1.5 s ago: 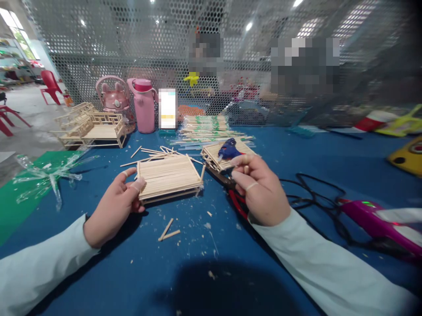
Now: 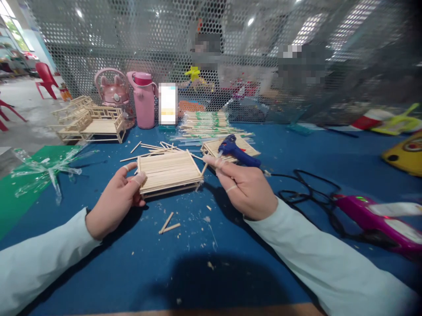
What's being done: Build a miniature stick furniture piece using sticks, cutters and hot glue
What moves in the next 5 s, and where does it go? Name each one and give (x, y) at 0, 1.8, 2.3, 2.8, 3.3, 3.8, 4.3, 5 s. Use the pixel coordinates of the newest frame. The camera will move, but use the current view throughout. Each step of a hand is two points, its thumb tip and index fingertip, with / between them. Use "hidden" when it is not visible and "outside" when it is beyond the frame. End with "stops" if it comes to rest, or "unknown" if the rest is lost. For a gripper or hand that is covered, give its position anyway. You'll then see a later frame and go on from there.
blue hot glue gun: (235, 151) (232, 147) (270, 124) (273, 186) (254, 190) (253, 190) (255, 186) (260, 192)
left hand: (150, 172)/(143, 164) (181, 176)/(198, 154) (181, 177)/(198, 157) (181, 177)/(209, 151) (181, 176)/(210, 157) stops
right hand: (219, 170)/(202, 157) (241, 161)/(233, 155) (255, 142)/(251, 143) (265, 194)/(265, 213) (249, 201)/(235, 192) (247, 200)/(234, 189) (247, 196)/(233, 192) (249, 202)/(236, 187)

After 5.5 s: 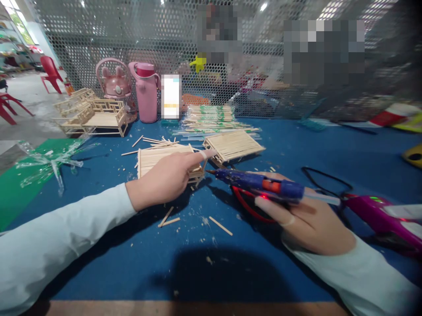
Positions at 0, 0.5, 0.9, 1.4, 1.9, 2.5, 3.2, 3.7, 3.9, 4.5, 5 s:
blue hot glue gun: (264, 186) (267, 159) (256, 152) (243, 144) (233, 138) (230, 137) (280, 155) (255, 139) (239, 144) stops
short wooden stick: (221, 226) (221, 226) (221, 226) (221, 226) (221, 226) (221, 226) (221, 226) (221, 226) (221, 226) (217, 217) (225, 227)
left hand: (184, 170)/(214, 153) (184, 170)/(213, 142) (183, 169)/(211, 144) (183, 170)/(214, 150) (184, 169)/(216, 154) (183, 170)/(217, 154) (183, 170)/(215, 154) (179, 166)/(199, 139) (173, 174)/(183, 171) (163, 181)/(177, 174) (162, 188)/(172, 179)
right hand: (255, 195)/(242, 184) (264, 164)/(261, 185) (259, 157)/(250, 175) (246, 148)/(248, 163) (239, 142)/(238, 155) (236, 141)/(239, 151) (281, 170)/(292, 195) (253, 147)/(258, 132) (247, 150)/(239, 142) (224, 215)/(220, 223) (230, 186)/(212, 171)

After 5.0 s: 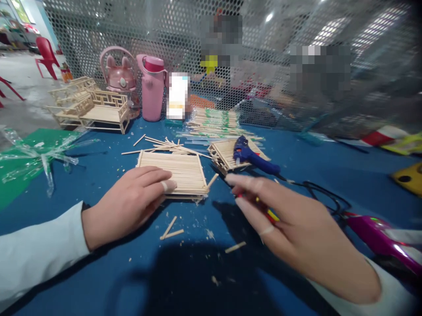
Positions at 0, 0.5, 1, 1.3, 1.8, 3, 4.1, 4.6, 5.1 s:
left hand: (165, 196)/(176, 187) (259, 287)/(244, 292) (252, 255)/(247, 262) (185, 236)/(187, 249) (183, 264)/(180, 267) (190, 195)/(186, 195) (190, 195)/(186, 195) (191, 195)/(185, 195) (187, 200)/(190, 199)
right hand: (241, 202)/(222, 183) (256, 176)/(255, 155) (241, 179)/(231, 160) (223, 183)/(208, 166) (226, 183)/(213, 161) (229, 188)/(211, 173) (231, 191)/(221, 167) (232, 190)/(221, 168) (230, 190)/(212, 172)

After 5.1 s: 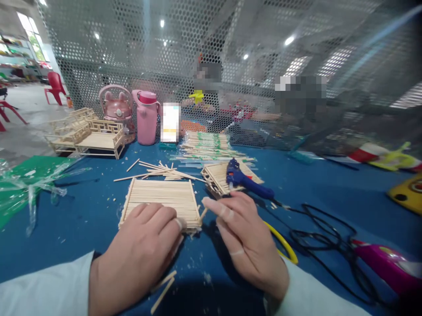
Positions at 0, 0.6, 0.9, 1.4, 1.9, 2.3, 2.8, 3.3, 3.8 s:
left hand: (178, 232)/(181, 230) (175, 239)/(188, 228) (176, 237)/(187, 228) (173, 236)/(186, 228) (172, 239)/(187, 229) (173, 240)/(186, 228) (173, 242)/(187, 229) (175, 241)/(187, 228) (159, 212)/(161, 198)
right hand: (222, 220)/(202, 201) (228, 226)/(204, 206) (227, 225)/(205, 208) (226, 226)/(204, 209) (226, 225)/(203, 207) (225, 227)/(203, 209) (227, 228)/(204, 209) (226, 227)/(212, 204) (235, 211)/(229, 190)

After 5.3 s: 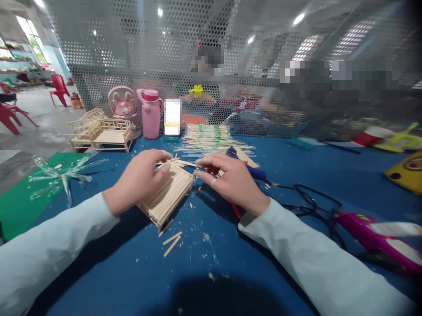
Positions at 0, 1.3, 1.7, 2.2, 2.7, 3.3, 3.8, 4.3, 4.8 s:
left hand: (167, 166)/(171, 160) (182, 176)/(186, 179) (182, 176)/(186, 180) (182, 176)/(186, 180) (182, 176)/(187, 179) (185, 175)/(186, 181) (182, 175)/(189, 166) (182, 174)/(189, 168) (182, 174)/(186, 173)
right hand: (198, 171)/(195, 167) (198, 166)/(196, 170) (197, 166)/(195, 170) (197, 167)/(195, 170) (197, 166)/(195, 170) (214, 154)/(205, 145) (210, 163)/(195, 158) (209, 166)/(193, 164) (208, 166)/(192, 165)

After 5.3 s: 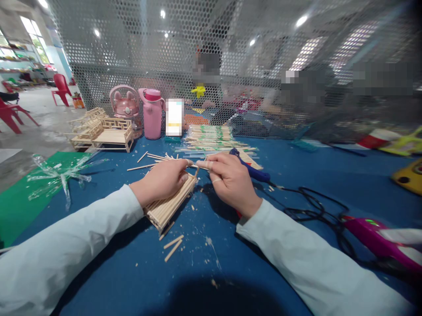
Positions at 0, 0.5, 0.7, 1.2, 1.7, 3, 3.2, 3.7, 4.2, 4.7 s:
left hand: (184, 174)/(187, 175) (184, 175)/(186, 175) (183, 174)/(187, 175) (183, 175)/(188, 173) (184, 175)/(188, 173) (178, 174)/(196, 161) (176, 174)/(197, 163) (183, 175)/(192, 169) (180, 174)/(190, 170) (182, 172)/(193, 159)
right hand: (210, 167)/(193, 165) (211, 167)/(193, 165) (210, 167)/(193, 166) (210, 168)/(194, 166) (210, 168)/(194, 167) (230, 172)/(221, 154) (230, 174)/(222, 157) (212, 183)/(193, 160) (198, 169)/(195, 166) (193, 169)/(192, 173)

